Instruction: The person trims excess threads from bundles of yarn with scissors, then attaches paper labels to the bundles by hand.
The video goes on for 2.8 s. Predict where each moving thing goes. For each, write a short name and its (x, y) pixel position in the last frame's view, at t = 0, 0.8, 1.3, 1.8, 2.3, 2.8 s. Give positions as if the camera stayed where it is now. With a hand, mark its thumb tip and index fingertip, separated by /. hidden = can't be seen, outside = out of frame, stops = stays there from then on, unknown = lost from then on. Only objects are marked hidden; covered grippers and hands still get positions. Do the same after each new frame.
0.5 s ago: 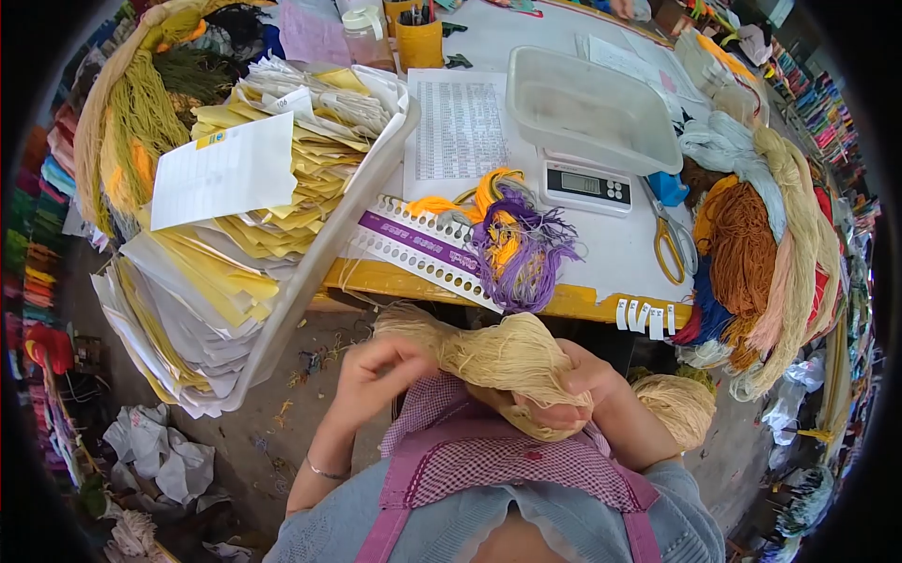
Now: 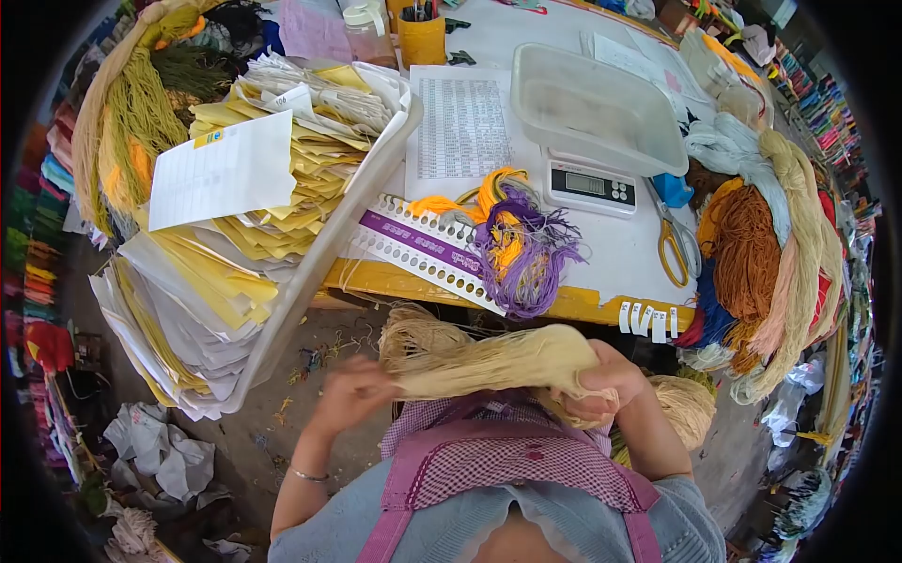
cream yarn skein: (500, 363) (446, 383) (431, 362) (443, 372) (464, 366) (469, 343)
left hand: (387, 387)/(384, 382) (353, 387)/(462, 297) (328, 351)/(381, 256) (514, 419)/(513, 303) (452, 459)/(534, 304) (529, 415)/(535, 297)
right hand: (580, 383)/(549, 387) (496, 417)/(475, 401) (553, 382)/(549, 357) (485, 427)/(489, 350) (494, 410)/(479, 379) (514, 374)/(515, 361)

